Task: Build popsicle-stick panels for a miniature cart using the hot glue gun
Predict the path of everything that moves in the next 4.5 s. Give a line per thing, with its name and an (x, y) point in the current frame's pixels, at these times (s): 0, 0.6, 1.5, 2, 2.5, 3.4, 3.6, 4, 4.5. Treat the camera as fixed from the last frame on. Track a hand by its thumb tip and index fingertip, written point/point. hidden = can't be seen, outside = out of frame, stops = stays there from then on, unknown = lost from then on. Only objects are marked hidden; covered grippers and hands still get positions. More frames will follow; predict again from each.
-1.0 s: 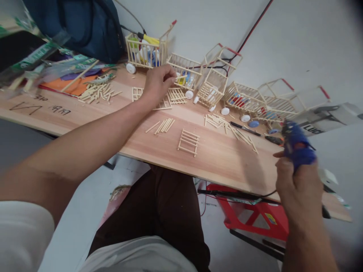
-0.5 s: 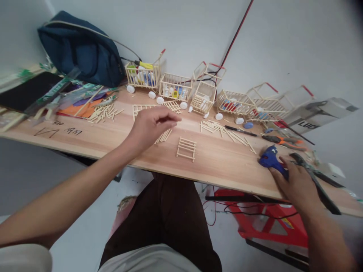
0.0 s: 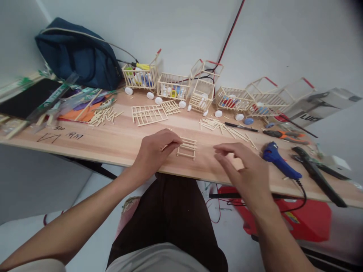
left hand: (178, 144)/(181, 146) (182, 146)/(185, 148) (175, 149)/(178, 152) (177, 150)/(179, 151) stops
right hand: (219, 155)/(218, 151) (200, 152)/(200, 152) (199, 155)/(198, 155) (199, 155)/(198, 155) (199, 156)/(198, 155) (200, 154)/(198, 155) (200, 155)/(198, 155) (199, 155)/(198, 155) (205, 157)/(200, 153)

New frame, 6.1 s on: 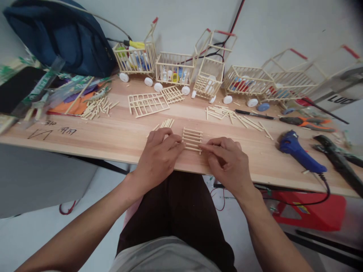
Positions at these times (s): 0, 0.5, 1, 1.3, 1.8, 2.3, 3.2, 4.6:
left hand: (178, 150)/(186, 147) (178, 149)/(187, 147) (185, 159)/(192, 146) (185, 158)/(192, 147) (186, 154)/(191, 137) (186, 157)/(191, 138) (184, 157)/(191, 138) (186, 155)/(191, 137)
right hand: (212, 153)/(200, 148) (209, 155)/(200, 141) (190, 165)/(190, 142) (189, 165)/(191, 142) (189, 157)/(192, 134) (185, 157)/(190, 134) unknown

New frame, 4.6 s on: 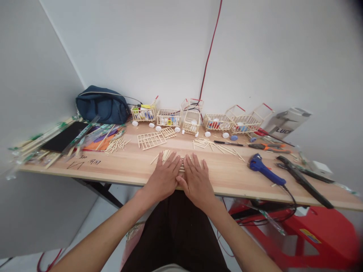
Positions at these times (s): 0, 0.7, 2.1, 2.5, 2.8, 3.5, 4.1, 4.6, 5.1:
left hand: (181, 175)/(184, 162) (181, 175)/(184, 162) (188, 173)/(183, 154) (194, 179)/(187, 159) (196, 178)/(188, 157) (179, 171)/(178, 147) (172, 164)/(171, 144) (169, 164)/(169, 165) (183, 153)/(188, 155)
right hand: (178, 176)/(183, 160) (179, 176)/(185, 159) (207, 172)/(207, 155) (206, 172)/(204, 156) (206, 171)/(205, 156) (198, 172)/(203, 156) (185, 170)/(189, 153) (193, 163)/(196, 150) (209, 155)/(205, 149)

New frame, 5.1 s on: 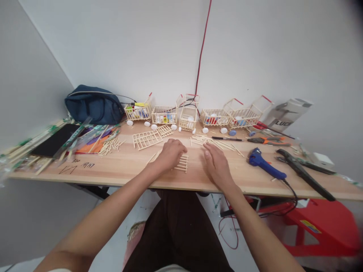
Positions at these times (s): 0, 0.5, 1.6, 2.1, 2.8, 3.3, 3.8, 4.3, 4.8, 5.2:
small ladder-like stick panel: (181, 162) (181, 167) (182, 166) (187, 163) (194, 161) (190, 157) (180, 138) stops
left hand: (180, 152)/(185, 154) (182, 153)/(186, 158) (180, 155)/(185, 157) (188, 156)/(190, 156) (196, 154)/(193, 156) (192, 149)/(194, 152) (180, 129)/(178, 131) (177, 133)/(176, 135) (197, 141)/(204, 132) (197, 133)/(200, 137)
right hand: (206, 152)/(202, 146) (208, 152)/(203, 146) (196, 163)/(191, 157) (201, 158)/(199, 162) (195, 148)/(197, 152) (199, 144)/(199, 147) (223, 137)/(222, 145) (219, 142)/(216, 146) (220, 141)/(216, 143) (229, 138)/(223, 139)

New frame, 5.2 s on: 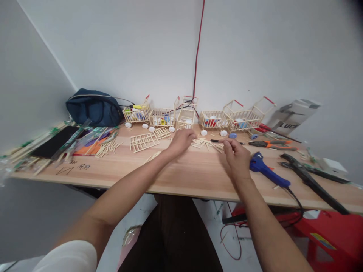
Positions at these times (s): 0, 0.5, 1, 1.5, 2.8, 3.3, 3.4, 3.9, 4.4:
long wooden stick: hidden hidden hidden hidden hidden hidden hidden (224, 146) (210, 155)
left hand: (193, 136)/(196, 140) (144, 134)/(147, 128) (104, 158)/(108, 151) (103, 161)/(110, 155) (219, 239)/(232, 237) (200, 216)/(203, 223) (199, 213)/(202, 221) (197, 210)/(201, 219) (185, 168)/(189, 162)
right hand: (226, 142)/(221, 142) (235, 140)/(232, 130) (237, 142)/(245, 127) (244, 140)/(241, 131) (266, 162)/(261, 157) (224, 151)/(226, 146) unknown

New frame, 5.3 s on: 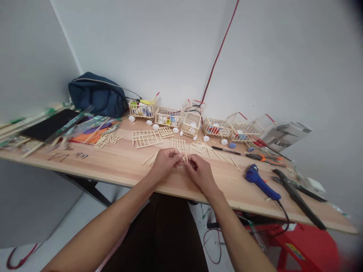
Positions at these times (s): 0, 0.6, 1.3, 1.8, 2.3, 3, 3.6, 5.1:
left hand: (186, 154)/(183, 161) (180, 156)/(182, 162) (180, 158)/(180, 164) (182, 158)/(183, 164) (180, 158)/(179, 163) (180, 152)/(179, 158) (181, 152)/(182, 159) (181, 156)/(180, 158)

